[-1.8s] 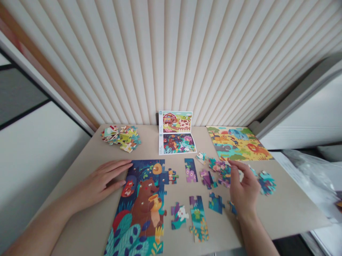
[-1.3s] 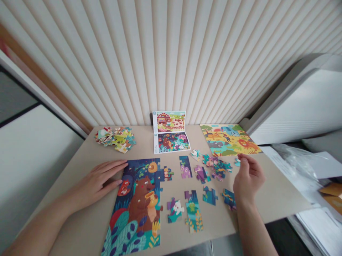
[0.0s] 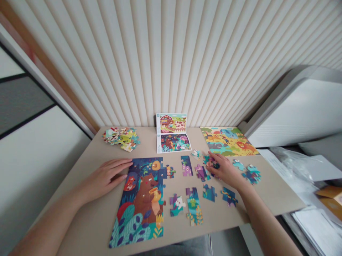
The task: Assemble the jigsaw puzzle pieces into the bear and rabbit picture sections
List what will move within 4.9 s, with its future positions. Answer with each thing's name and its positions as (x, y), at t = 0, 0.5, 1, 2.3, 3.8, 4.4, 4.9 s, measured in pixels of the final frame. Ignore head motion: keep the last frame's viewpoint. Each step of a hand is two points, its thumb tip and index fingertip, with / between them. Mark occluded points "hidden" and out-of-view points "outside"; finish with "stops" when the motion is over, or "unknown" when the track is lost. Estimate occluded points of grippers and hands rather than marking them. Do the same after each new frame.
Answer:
teal and pink puzzle piece: (211, 161) (211, 159) (179, 170) (203, 160) stops
pink puzzle piece: (215, 164) (215, 164) (215, 164) (215, 164) (219, 175) (219, 169) (178, 171)
right hand: (209, 166)/(208, 152) (209, 163)/(209, 149) (182, 178)/(177, 161) (224, 173)/(219, 169) (219, 181)/(212, 172) (216, 175)/(214, 167) (181, 166)/(184, 165)

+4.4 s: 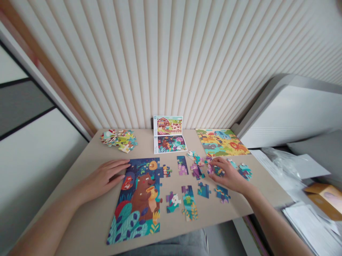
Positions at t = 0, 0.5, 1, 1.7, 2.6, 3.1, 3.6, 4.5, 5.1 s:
pink puzzle piece: (212, 167) (175, 170) stops
left hand: (124, 177)/(130, 165) (125, 175)/(131, 165) (170, 175)/(173, 168) (178, 177)/(180, 171) (161, 174)/(166, 169) (167, 185)/(172, 177) (167, 183)/(174, 177) (166, 184)/(174, 177) (167, 186)/(174, 177)
right hand: (210, 174)/(209, 166) (177, 166)/(180, 165) (185, 175)/(183, 169) (188, 172)/(186, 170) (183, 179)/(178, 174) (181, 180)/(175, 176) stops

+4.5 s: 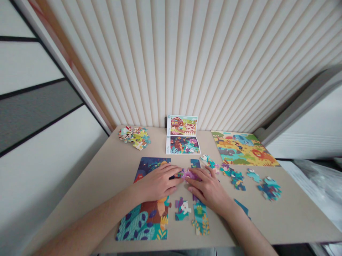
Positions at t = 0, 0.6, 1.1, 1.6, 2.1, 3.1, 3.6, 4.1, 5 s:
assembled bear puzzle section: (148, 197) (148, 197) (148, 197) (148, 197) (148, 195) (139, 195) stops
left hand: (176, 188)/(185, 181) (177, 190)/(185, 181) (176, 191)/(184, 182) (176, 192)/(184, 182) (152, 167)/(158, 163) (127, 192)/(137, 173) (121, 191)/(129, 174) (120, 191)/(128, 174) (113, 180)/(118, 168)
right hand: (190, 187)/(185, 181) (192, 186)/(186, 181) (194, 186)/(188, 180) (193, 186)/(186, 180) (206, 175)/(199, 172) (204, 188)/(197, 179) (232, 217)/(224, 204) (238, 217)/(234, 206) (201, 234)/(198, 219)

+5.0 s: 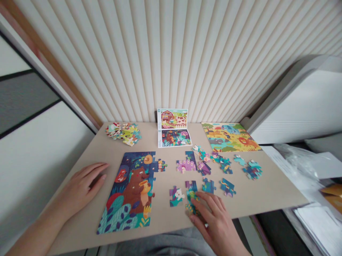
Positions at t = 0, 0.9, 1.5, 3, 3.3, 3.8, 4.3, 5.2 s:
green frog puzzle strip: (192, 198) (199, 197) (199, 197) (199, 197) (198, 197) (198, 198) (202, 203) (200, 204)
dark purple puzzle piece: (204, 168) (204, 168) (204, 168) (194, 180) (194, 180) (194, 180) (196, 178) (192, 179)
blue and teal puzzle piece: (208, 186) (210, 184) hidden (223, 183) stops
left hand: (105, 177)/(109, 166) (105, 177)/(108, 166) (104, 178)/(108, 166) (106, 177)/(109, 165) (104, 176)/(108, 165) (183, 196)/(190, 187) (189, 183)/(192, 181) (182, 180)/(188, 172)
right hand: (194, 215)/(191, 203) (211, 197)/(206, 188) (206, 176)/(207, 164) (193, 200)/(201, 181) (194, 200)/(199, 185) (192, 207)/(199, 189) (197, 215)/(202, 200) (202, 199)/(199, 187)

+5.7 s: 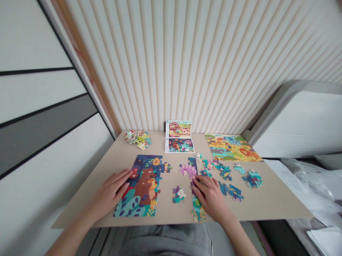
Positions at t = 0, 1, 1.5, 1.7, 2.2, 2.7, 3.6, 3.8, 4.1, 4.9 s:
green frog puzzle strip: (198, 206) (198, 206) (195, 202) (195, 203) (196, 206) (197, 204) (197, 200) stops
left hand: (128, 185)/(133, 173) (131, 184)/(136, 172) (131, 184)/(135, 173) (131, 184)/(135, 173) (137, 191)/(143, 179) (198, 222)/(197, 206) (197, 214)/(200, 205) (198, 215)/(199, 204) (195, 207)/(196, 193) (195, 207)/(197, 190)
right hand: (196, 188)/(192, 181) (194, 184)/(190, 177) (191, 208)/(195, 192) (188, 224)/(192, 202) (197, 228)/(197, 200) (202, 220)/(197, 202) (201, 212)/(197, 198) (200, 211)/(197, 197) (200, 210)/(195, 196) (200, 206)/(195, 194)

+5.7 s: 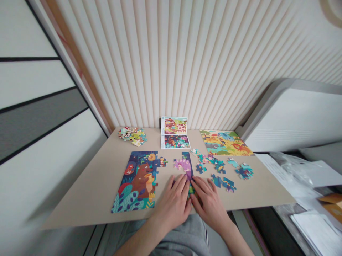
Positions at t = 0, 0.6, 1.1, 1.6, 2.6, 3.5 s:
left hand: (191, 200)/(192, 181) (191, 200)/(191, 182) (192, 200)/(192, 181) (191, 200)/(192, 182) (192, 198)/(192, 180) (116, 184)/(118, 170)
right hand: (195, 195)/(189, 182) (196, 192)/(191, 179) (196, 186)/(190, 178) (196, 186)/(189, 177) (195, 185)/(189, 175) (192, 179)/(187, 168)

